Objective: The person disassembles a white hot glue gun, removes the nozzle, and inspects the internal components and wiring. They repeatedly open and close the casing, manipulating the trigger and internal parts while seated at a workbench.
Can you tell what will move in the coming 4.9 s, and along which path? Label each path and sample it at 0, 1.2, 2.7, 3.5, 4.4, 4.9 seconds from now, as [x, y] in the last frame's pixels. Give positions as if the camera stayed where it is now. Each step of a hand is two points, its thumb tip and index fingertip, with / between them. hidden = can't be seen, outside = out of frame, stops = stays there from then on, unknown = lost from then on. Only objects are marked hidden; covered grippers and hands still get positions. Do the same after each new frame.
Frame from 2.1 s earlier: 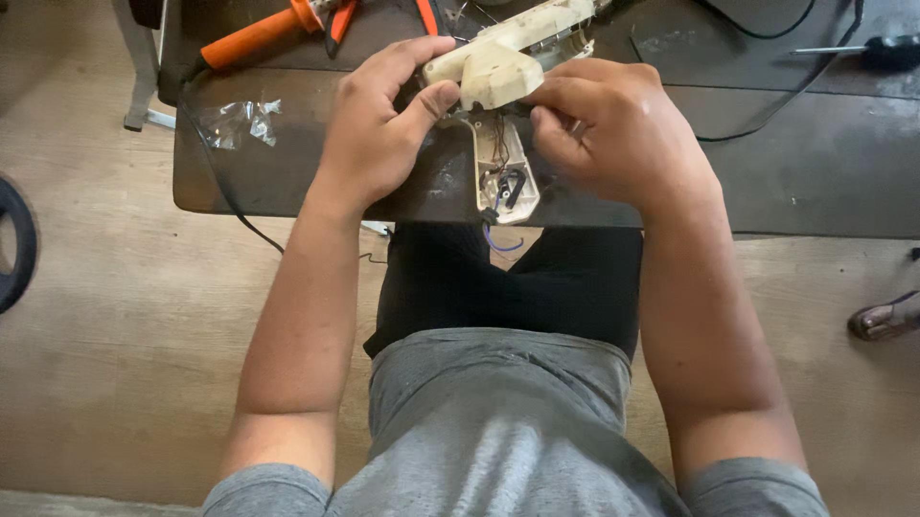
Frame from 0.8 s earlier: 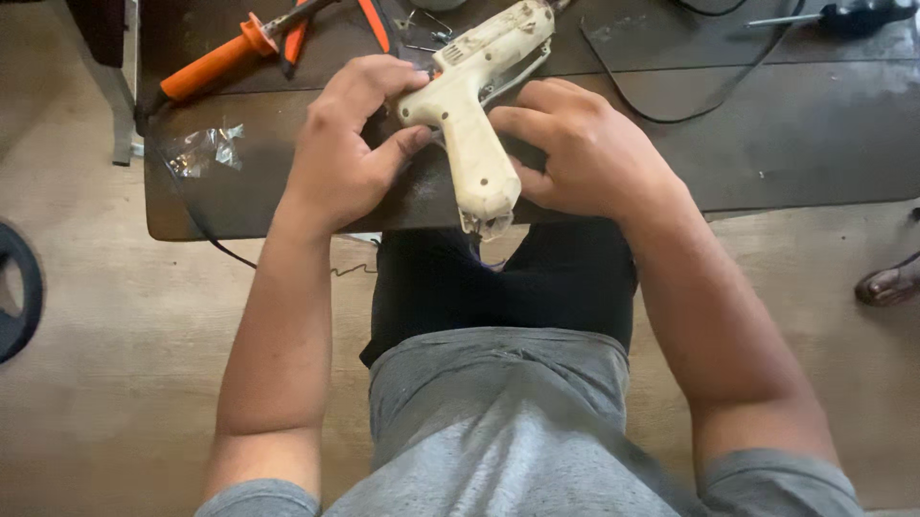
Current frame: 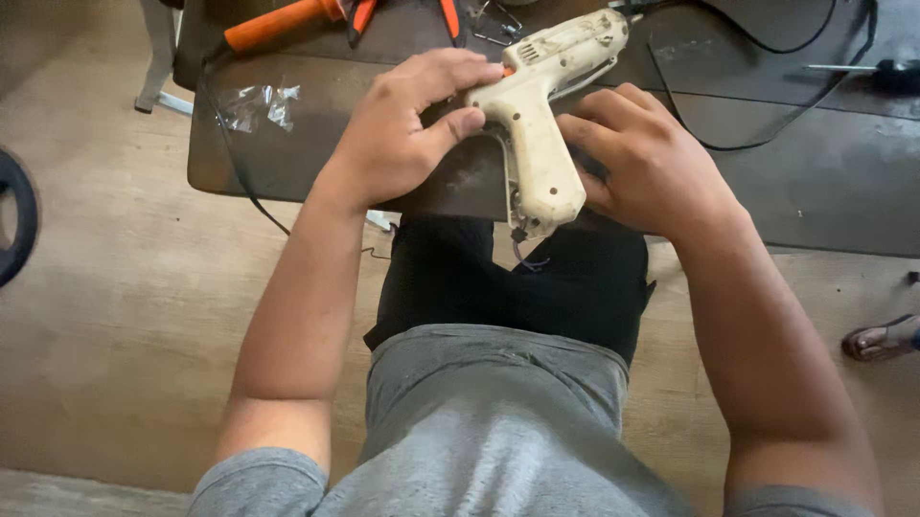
left hand: [483, 119]/[496, 71] [469, 118]/[490, 62] [466, 113]/[484, 56] [483, 139]/[492, 67] [489, 129]/[486, 45] [496, 138]/[451, 31]
right hand: [567, 169]/[557, 126] [570, 163]/[559, 123] [576, 153]/[567, 119] [576, 152]/[581, 113] [531, 186]/[538, 129] [533, 181]/[550, 120]

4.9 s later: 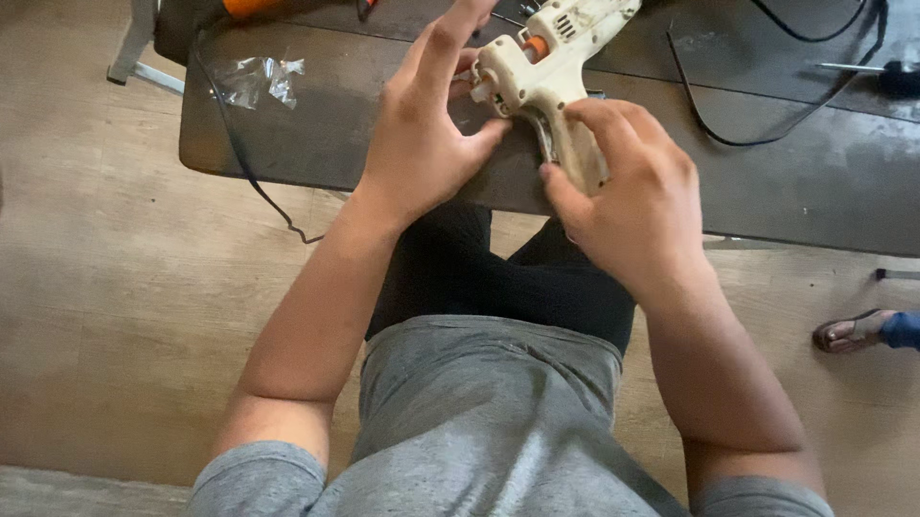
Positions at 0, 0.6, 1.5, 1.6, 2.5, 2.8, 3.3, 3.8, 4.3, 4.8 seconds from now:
left hand: [513, 124]/[480, 6] [511, 118]/[476, 8] [495, 108]/[495, 35] [492, 106]/[496, 41] [489, 99]/[508, 41] [485, 98]/[501, 44] [505, 124]/[506, 61] [517, 125]/[510, 70] [521, 142]/[504, 89] [527, 146]/[525, 80]
right hand: [552, 170]/[575, 107] [562, 146]/[580, 103] [561, 180]/[592, 110] [591, 156]/[612, 97] [606, 117]/[621, 86] [600, 169]/[639, 103] [571, 197]/[612, 133] [567, 198]/[618, 133] [596, 176]/[626, 134] [595, 166]/[631, 121]

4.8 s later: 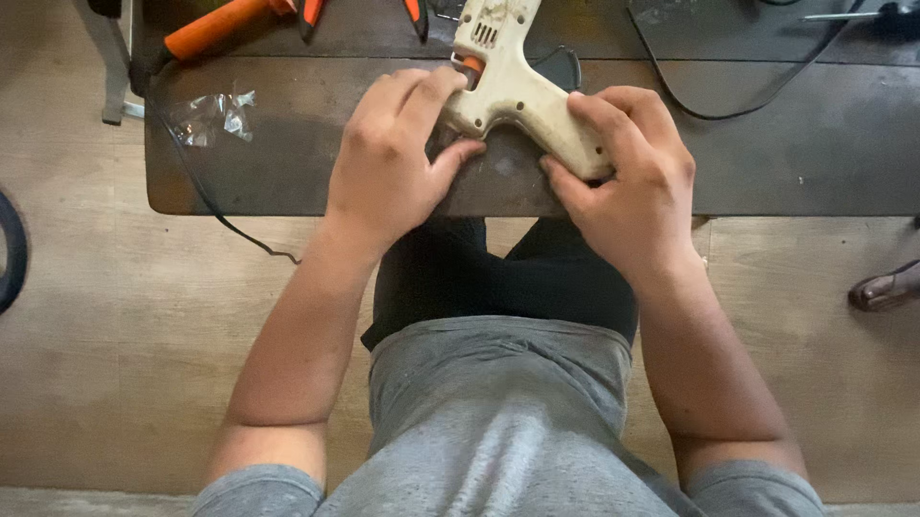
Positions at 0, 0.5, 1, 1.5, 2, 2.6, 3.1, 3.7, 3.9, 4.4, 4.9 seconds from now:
white hot glue gun: [507, 83] [509, 86] [506, 85] [508, 79] [503, 79] [466, 143] [470, 147] stops
left hand: [477, 147]/[457, 81] [480, 149]/[463, 88] [485, 148]/[451, 77] [489, 138]/[458, 73] [487, 141]/[458, 79] [480, 144]/[475, 73] [491, 153]/[487, 84] stops
right hand: [552, 159]/[579, 108] [555, 155]/[577, 106] [532, 173]/[575, 91] [525, 136]/[542, 27] [525, 146]/[549, 17] [533, 204]/[533, 121] [533, 203]/[553, 102] [534, 206]/[551, 116] [533, 205]/[552, 130] [533, 207]/[551, 115] [533, 207]/[551, 122]

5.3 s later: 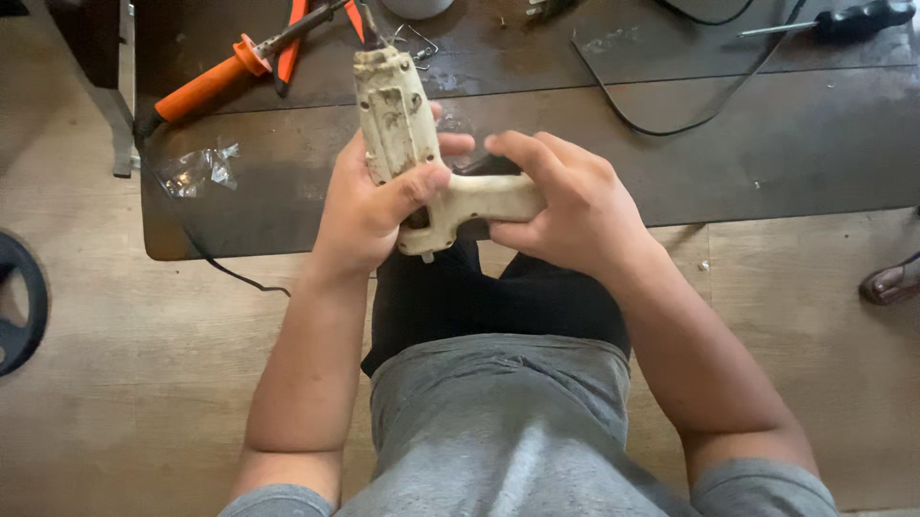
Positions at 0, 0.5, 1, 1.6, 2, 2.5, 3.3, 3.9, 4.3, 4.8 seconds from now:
white hot glue gun: [427, 169] [437, 154] [434, 143] [441, 131] [450, 136] [449, 138] [450, 143] [442, 133] [445, 136] [453, 155]
left hand: [438, 171]/[430, 113] [427, 207]/[379, 142] [446, 189]/[424, 150] [419, 160]/[393, 130] [396, 155]/[385, 128] [398, 159]/[386, 129] [398, 162]/[391, 130] [378, 146]/[386, 134] [383, 151]/[385, 130] [403, 168]/[399, 143]
right hand: [500, 223]/[496, 141] [487, 206]/[494, 137] [513, 212]/[545, 111] [502, 197]/[558, 101] [482, 222]/[558, 144] [482, 222]/[554, 152] [475, 230]/[546, 164] [448, 217]/[493, 171] [456, 229]/[498, 200] [471, 274]/[516, 213]

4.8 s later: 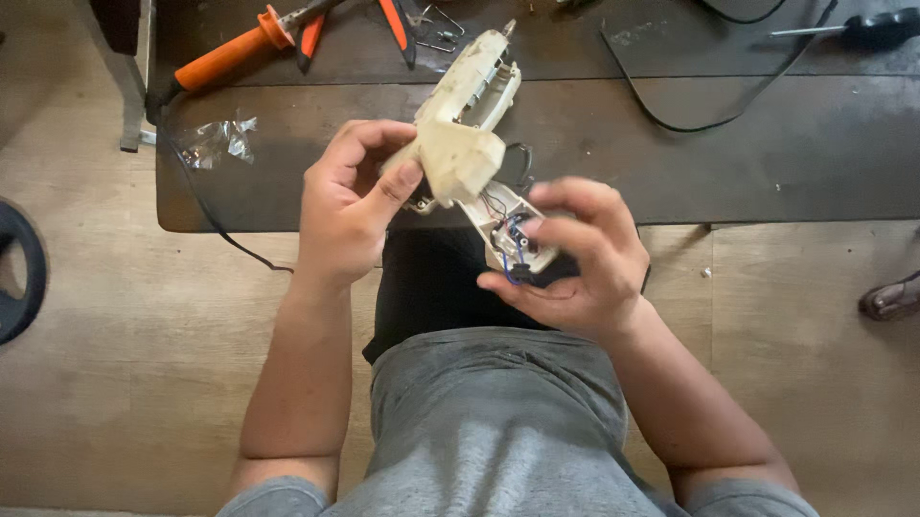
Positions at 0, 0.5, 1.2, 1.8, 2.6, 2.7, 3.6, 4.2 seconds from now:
left hand: [415, 164]/[413, 138] [423, 167]/[417, 138] [419, 165]/[416, 136] [405, 153]/[406, 127] [399, 153]/[406, 128] [400, 154]/[407, 128] [403, 162]/[403, 132] [409, 164]/[410, 131]
right hand: [479, 277]/[531, 219] [469, 255]/[534, 142] [524, 194]/[522, 154] [530, 146]/[505, 116] [512, 142]/[500, 126] [523, 142]/[508, 132] [485, 206]/[482, 161] [479, 210]/[487, 159]

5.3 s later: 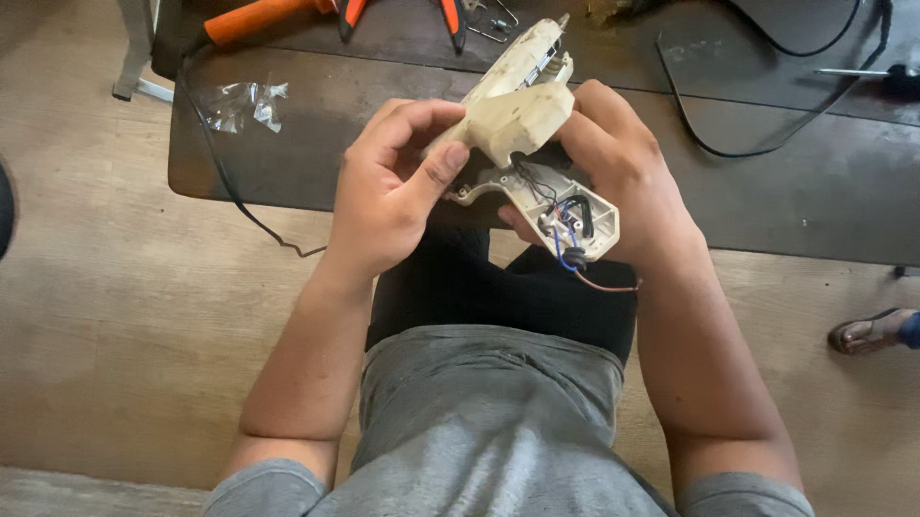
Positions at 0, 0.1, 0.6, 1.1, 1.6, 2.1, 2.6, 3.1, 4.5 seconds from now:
white hot glue gun: [517, 138] [517, 135] [521, 135] [521, 136] [525, 137] [522, 136] [518, 135] [518, 138] [547, 133]
left hand: [462, 147]/[464, 115] [464, 148]/[462, 115] [468, 149]/[466, 116] [471, 153]/[464, 118] [473, 154]/[466, 119] [472, 150]/[465, 114] [472, 153]/[450, 112] [466, 149]/[454, 111] [480, 202]/[487, 139]
right hand: [500, 208]/[524, 122] [500, 211]/[525, 124] [505, 200]/[530, 140] [514, 191]/[536, 138] [521, 195]/[546, 133] [514, 194]/[544, 131] [518, 193]/[542, 139] [513, 191]/[542, 143] [539, 189]/[572, 121]

